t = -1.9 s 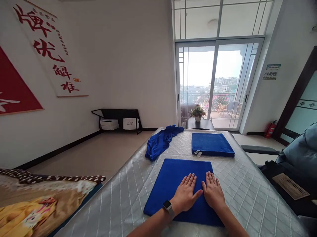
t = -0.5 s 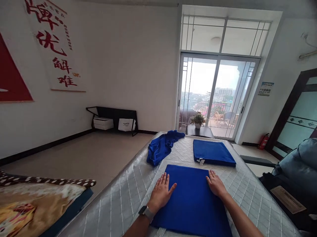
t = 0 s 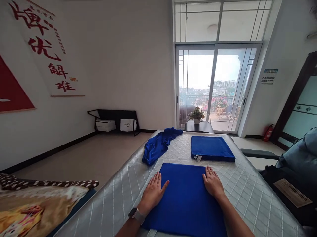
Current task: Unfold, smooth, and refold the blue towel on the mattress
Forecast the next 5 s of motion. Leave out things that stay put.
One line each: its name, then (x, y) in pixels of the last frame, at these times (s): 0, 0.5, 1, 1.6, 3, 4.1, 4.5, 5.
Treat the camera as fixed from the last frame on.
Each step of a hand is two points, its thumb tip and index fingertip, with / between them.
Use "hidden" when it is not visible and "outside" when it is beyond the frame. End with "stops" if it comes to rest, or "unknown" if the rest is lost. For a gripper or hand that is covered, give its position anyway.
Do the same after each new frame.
left hand: (168, 183)/(162, 174) (208, 185)/(206, 173) (182, 173)/(178, 165) (173, 170)/(168, 163) (196, 165)/(193, 163) (179, 165)/(175, 159) (209, 176)/(207, 169) (186, 172)/(184, 165)

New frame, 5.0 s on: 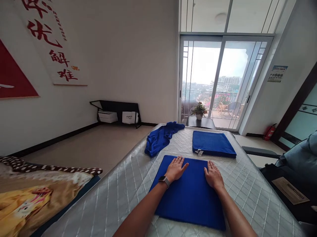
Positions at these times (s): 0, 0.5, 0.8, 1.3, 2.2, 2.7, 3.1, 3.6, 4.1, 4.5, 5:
left hand: (188, 165)/(185, 158) (173, 164)/(170, 157) (173, 163)/(170, 157) (173, 163)/(170, 157) (201, 195)/(200, 179) (165, 185)/(163, 171) (165, 185)/(163, 172) (166, 184)/(160, 171) (210, 222)/(209, 194) (178, 214)/(179, 191) (160, 214)/(157, 191)
right hand: (205, 169)/(209, 161) (205, 169)/(209, 161) (206, 169)/(209, 160) (204, 183)/(208, 173) (205, 185)/(207, 175) (205, 184)/(208, 174) (205, 185)/(208, 174) (204, 211)/(209, 194) (205, 213)/(208, 196) (204, 211)/(210, 194) (204, 211)/(210, 194)

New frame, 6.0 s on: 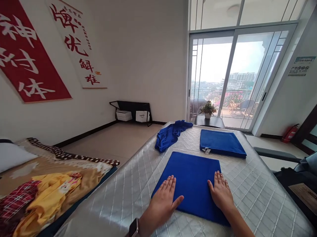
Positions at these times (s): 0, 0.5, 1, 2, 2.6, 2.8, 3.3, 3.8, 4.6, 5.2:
left hand: (181, 199)/(177, 180) (203, 177)/(199, 165) (179, 169)/(178, 159) (178, 168)/(175, 159) (176, 165)/(171, 157) (196, 176)/(194, 164) (212, 166)/(209, 159) (185, 157)/(184, 153) unknown

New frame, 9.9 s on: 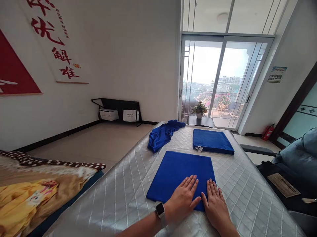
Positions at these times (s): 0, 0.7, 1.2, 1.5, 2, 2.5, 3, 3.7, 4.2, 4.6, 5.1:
left hand: (199, 199)/(200, 181) (172, 198)/(172, 179) (169, 198)/(166, 179) (169, 198)/(164, 178) (167, 198)/(160, 178) (203, 188)/(200, 174) (185, 173)/(180, 163) (171, 169)/(167, 160) (170, 170)/(166, 161) (169, 169)/(163, 161) (195, 177)/(193, 165)
right hand: (203, 196)/(207, 183) (203, 197)/(207, 183) (204, 198)/(205, 187) (205, 187)/(206, 176) (202, 178)/(206, 169) (205, 180)/(206, 170) (204, 178)/(208, 169) (203, 179)/(208, 171) (203, 164)/(206, 158) stops

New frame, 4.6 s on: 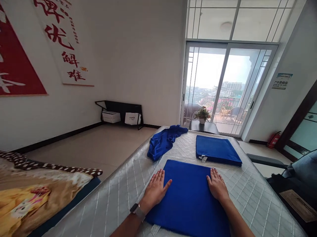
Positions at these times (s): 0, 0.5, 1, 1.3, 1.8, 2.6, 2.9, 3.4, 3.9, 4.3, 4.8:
left hand: (171, 182)/(165, 171) (201, 194)/(198, 179) (215, 179)/(212, 170) (202, 177)/(198, 166) (180, 170)/(176, 161) stops
right hand: (208, 178)/(212, 170) (209, 178)/(212, 170) (210, 180)/(210, 170) (209, 177)/(211, 170) (208, 178)/(211, 169) (209, 178)/(212, 170) (208, 186)/(212, 177) stops

